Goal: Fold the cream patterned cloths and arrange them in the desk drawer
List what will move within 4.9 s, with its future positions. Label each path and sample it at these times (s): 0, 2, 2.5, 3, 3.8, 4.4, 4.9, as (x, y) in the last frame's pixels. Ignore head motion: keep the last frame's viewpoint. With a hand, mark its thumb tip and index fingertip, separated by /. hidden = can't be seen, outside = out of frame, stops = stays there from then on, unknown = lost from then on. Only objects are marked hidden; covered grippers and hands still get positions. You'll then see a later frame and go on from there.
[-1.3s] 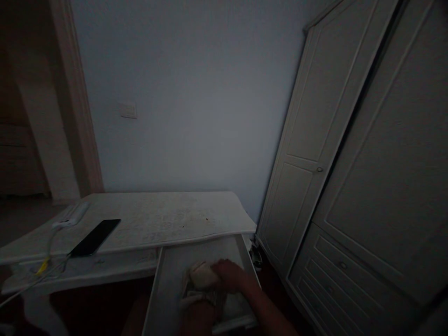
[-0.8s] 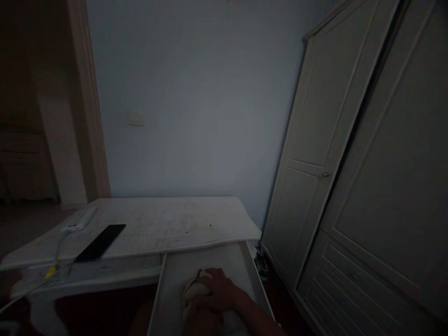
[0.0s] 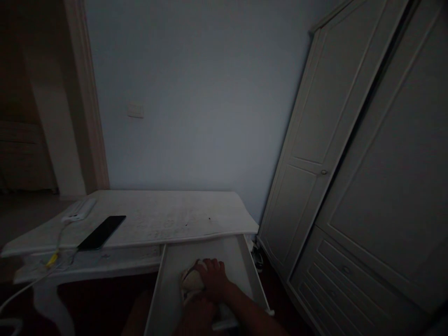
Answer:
cream patterned cloth: (193, 283) (172, 292) (189, 276) (184, 261) (206, 251) (185, 290) (211, 260)
left hand: outside/(219, 322) outside/(199, 332) outside/(199, 330) outside/(200, 325) outside/(203, 322) (200, 314)/(203, 315) (201, 318)/(199, 322)
right hand: (196, 299)/(195, 265) (171, 299)/(169, 277) (192, 283)/(191, 258) (182, 269)/(188, 250) (210, 248)/(215, 239) (193, 305)/(182, 287) (212, 261)/(211, 247)

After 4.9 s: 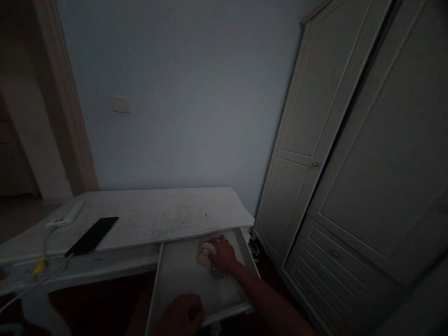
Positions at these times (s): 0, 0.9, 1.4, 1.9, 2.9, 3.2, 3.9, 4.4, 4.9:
cream patterned cloth: (209, 255) (171, 293) (169, 292) (170, 294) (187, 286) (208, 261) (188, 288) (217, 250) (182, 262)
left hand: (202, 311)/(200, 315) (191, 302)/(183, 317) (194, 297)/(187, 312) (192, 296)/(190, 308) (195, 296)/(186, 318) (196, 296)/(182, 317) (193, 297)/(185, 318) (196, 296)/(184, 317) (197, 305)/(192, 323)
right hand: (210, 256)/(208, 243) (174, 303)/(173, 296) (170, 307)/(168, 297) (170, 307)/(168, 296) (188, 307)/(180, 292) (208, 263)/(203, 251) (191, 301)/(183, 283) (220, 247)/(219, 238) (179, 263)/(181, 249)

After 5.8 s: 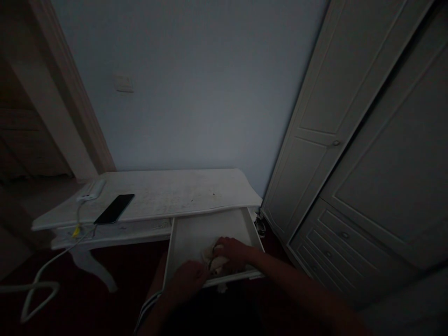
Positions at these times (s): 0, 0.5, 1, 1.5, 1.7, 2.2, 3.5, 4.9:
cream patterned cloth: (216, 259) (216, 227) (181, 254) (198, 256) (209, 260) (215, 228) (192, 257) (186, 246)
right hand: (225, 269)/(213, 257) (218, 227)/(215, 218) (183, 253)/(180, 246) (200, 277)/(192, 260) (216, 270)/(206, 253) (216, 229)/(216, 219) (197, 272)/(190, 257) (185, 255)/(184, 238)

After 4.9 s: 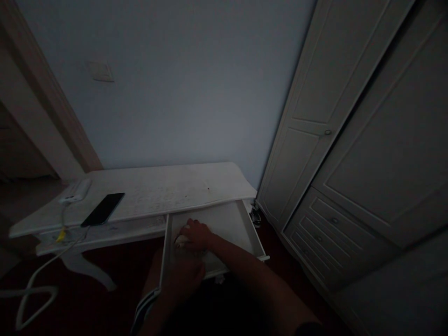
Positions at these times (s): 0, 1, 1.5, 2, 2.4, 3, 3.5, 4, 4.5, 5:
cream patterned cloth: (183, 242) (217, 229) (194, 225) (185, 254) (213, 247) (201, 217) (182, 244) (216, 249) (203, 224) (188, 244)
right hand: (181, 250)/(179, 234) (220, 234)/(215, 223) (192, 229)/(193, 217) (190, 261)/(182, 249) (221, 251)/(213, 237) (201, 218)/(201, 212) (185, 252)/(178, 237) (223, 258)/(212, 240) (204, 227)/(205, 215) (190, 257)/(184, 238)

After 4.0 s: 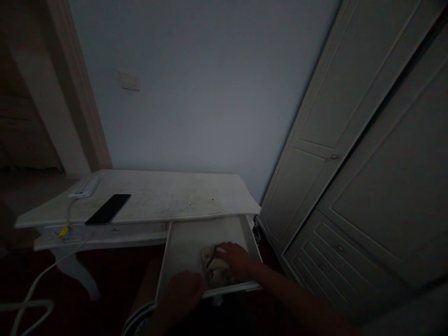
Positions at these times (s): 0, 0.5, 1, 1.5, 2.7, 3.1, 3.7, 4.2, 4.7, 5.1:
cream patterned cloth: (215, 265) (203, 235) (186, 256) (188, 260) (177, 264) (177, 264) (176, 264) (201, 266) (221, 241) (212, 233)
right hand: (221, 277)/(211, 255) (204, 239)/(206, 227) (186, 271)/(182, 248) (194, 272)/(184, 256) (188, 279)/(177, 267) (187, 277)/(177, 267) (184, 275)/(176, 265) (204, 278)/(199, 258) (226, 243)/(221, 231) (214, 236)/(212, 225)

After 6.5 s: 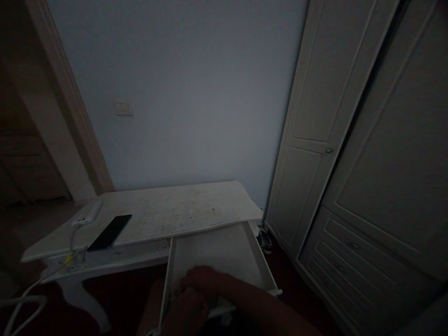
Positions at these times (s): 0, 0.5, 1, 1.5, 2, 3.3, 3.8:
cream patterned cloth: (181, 287) (207, 283) (230, 267) (225, 258) (202, 255) (193, 265) (180, 265)
right hand: (196, 300)/(181, 291) (213, 299)/(204, 281) (236, 275)/(229, 256) (231, 263)/(224, 248) (204, 257)/(204, 242) (196, 282)/(193, 255) (179, 276)/(180, 257)

